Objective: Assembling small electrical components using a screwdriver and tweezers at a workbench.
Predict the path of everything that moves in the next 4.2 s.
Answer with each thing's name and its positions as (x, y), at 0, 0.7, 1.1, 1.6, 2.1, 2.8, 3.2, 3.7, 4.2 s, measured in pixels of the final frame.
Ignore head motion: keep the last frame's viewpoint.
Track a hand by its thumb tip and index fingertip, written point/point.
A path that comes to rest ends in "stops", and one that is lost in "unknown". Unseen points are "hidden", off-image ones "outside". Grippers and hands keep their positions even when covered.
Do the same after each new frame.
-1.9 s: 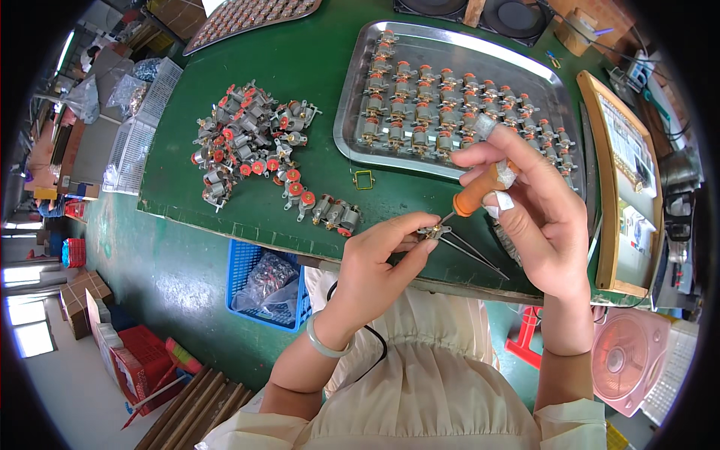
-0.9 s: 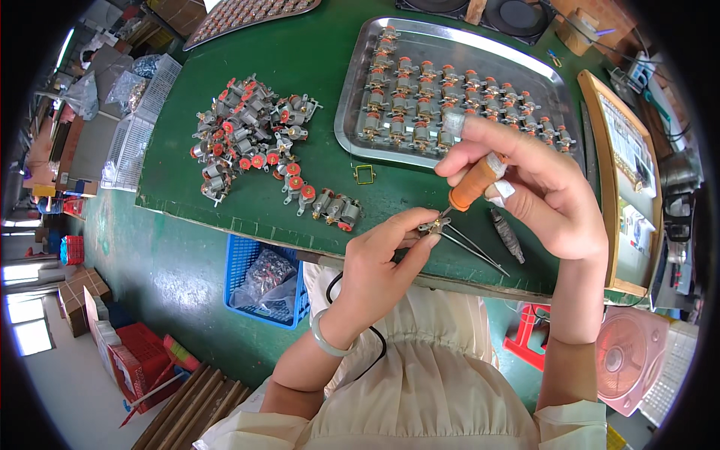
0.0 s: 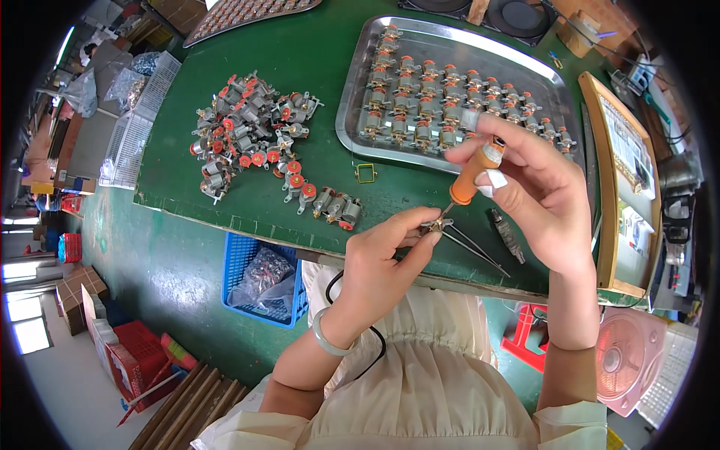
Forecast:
orange-handled screwdriver: (471, 177) (528, 197) (533, 221) (540, 231) (510, 258) (516, 251) (517, 251) (503, 260) (509, 249)
small metal component with orange cap: (435, 226) (436, 215) (458, 231) (460, 230) (463, 223) (466, 219) (467, 222) (463, 213) (465, 212)
left hand: (435, 238)/(434, 211) (430, 231)/(433, 195) (430, 214)/(450, 198) (436, 213)/(455, 204) (448, 216)/(448, 201) (447, 220)/(441, 206) (449, 224)/(444, 209) unknown
right hand: (476, 180)/(479, 123) (512, 207)/(519, 190) (493, 217)/(480, 202) (509, 221)/(494, 208) (470, 249)/(466, 233) (478, 245)/(473, 218) (477, 249)/(472, 220) (473, 245)/(478, 217) (473, 236)/(472, 217)

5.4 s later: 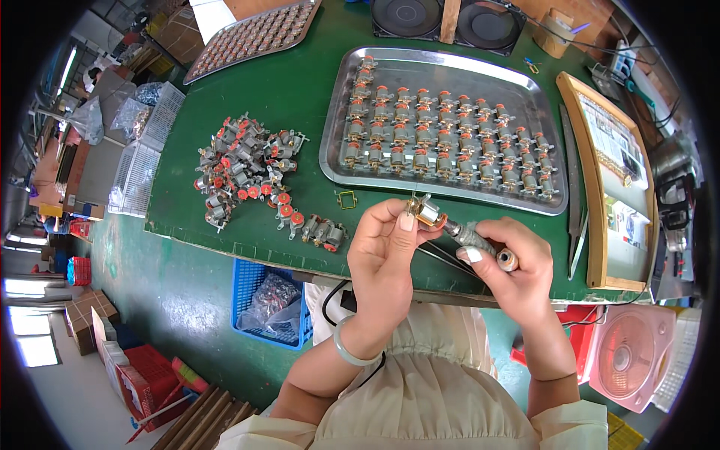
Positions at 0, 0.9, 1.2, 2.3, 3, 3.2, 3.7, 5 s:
orange-handled screwdriver: (506, 260) (490, 262) (474, 257) (493, 279) (500, 241) (505, 275) (503, 241) hidden
small metal component with orange cap: (426, 214) (442, 234) (415, 223) (430, 217) (434, 225) (434, 225) (438, 227) (532, 125)
metal tweezers: (444, 256) (444, 256) (444, 256) (463, 248) (473, 273) (463, 266) (476, 275) (464, 268)
left hand: (408, 218)/(413, 204) (417, 231)/(424, 217) (398, 224)/(405, 211) (427, 241)/(413, 217) (427, 251)/(415, 226) (427, 251)/(415, 227) (430, 254)/(415, 228) (361, 232)/(344, 196)
right hand: (469, 250)/(479, 234) (449, 258)/(457, 241) (445, 256)/(458, 230) (472, 265)/(464, 240) (471, 263)/(454, 261) (465, 266)/(457, 255) (480, 268)/(452, 267) (542, 127)/(532, 118)

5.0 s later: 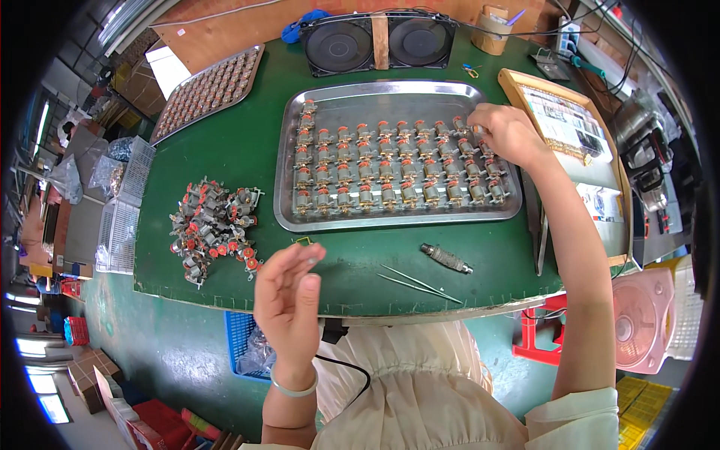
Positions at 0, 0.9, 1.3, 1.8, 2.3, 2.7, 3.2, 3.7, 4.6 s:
orange-handled screwdriver: hidden hidden (335, 252) (330, 280) (341, 288) (342, 262) (317, 262) (358, 235) (385, 235)
small metal component with orange cap: hidden (290, 276) (282, 283) (258, 292) (282, 289) (274, 288) (221, 288) (269, 290) (311, 273)
rectangular brass frame: (302, 242) (302, 242) (302, 242) (302, 242) (302, 242) (302, 242) (305, 244) (315, 264) (340, 260)
left hand: (315, 274)/(295, 245) (292, 285)/(285, 271) (293, 283)/(281, 262) (289, 289)/(287, 261) (312, 282)/(299, 262) (300, 281)/(287, 263) (234, 286)/(233, 272) (295, 282)/(293, 269) (324, 261)/(328, 249)
right hand: (488, 132)/(476, 125) (308, 278)/(316, 249) (320, 274)/(316, 261) (314, 287)/(296, 262) (336, 285)/(329, 269) (324, 281)/(333, 271) (327, 252)/(327, 247) (337, 259)/(338, 252) (356, 257)/(362, 229)

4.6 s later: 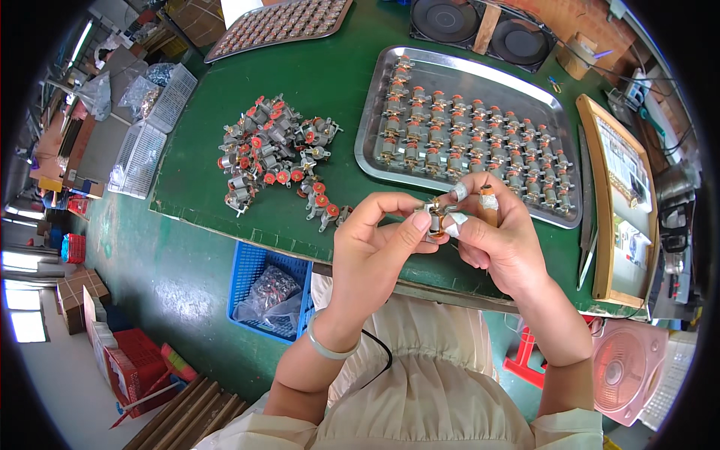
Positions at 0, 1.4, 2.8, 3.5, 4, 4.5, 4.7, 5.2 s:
orange-handled screwdriver: (487, 206) (478, 247) (470, 257) (500, 205) (489, 190) (484, 187) stops
small metal component with orange cap: (433, 220) (420, 192) (421, 202) (451, 236) stops
rectangular brass frame: (438, 218) (419, 193) (420, 202) hidden hidden hidden hidden hidden
left hand: (421, 215)/(421, 204) (403, 199)/(403, 170) (408, 213)/(396, 175) (447, 248)/(451, 219) stops
right hand: (455, 220)/(461, 194) (475, 261)/(478, 229) (487, 239)/(460, 259) (498, 210)/(519, 154) (493, 191)/(497, 145) (481, 189)/(488, 140) (483, 183)/(491, 140) (491, 182)/(487, 138)

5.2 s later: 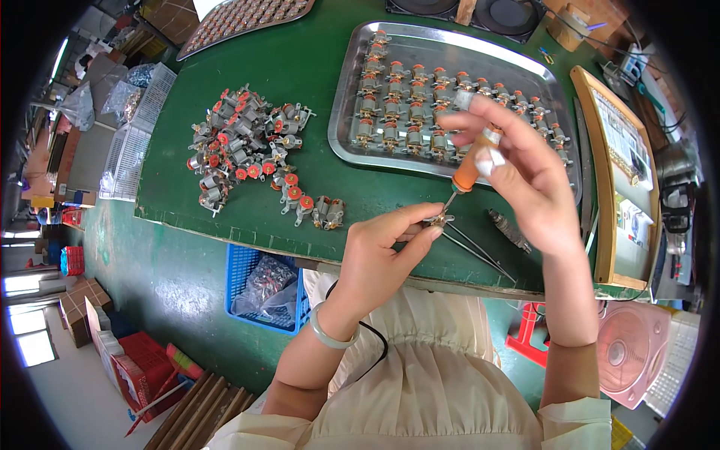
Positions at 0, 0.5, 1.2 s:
orange-handled screwdriver: (471, 165) (471, 171) (512, 221)
left hand: (432, 234)/(436, 205) (432, 234)/(435, 206) (416, 207)/(433, 188)
right hand: (475, 162)/(469, 112) (478, 168)/(470, 139) (470, 222)/(466, 210)

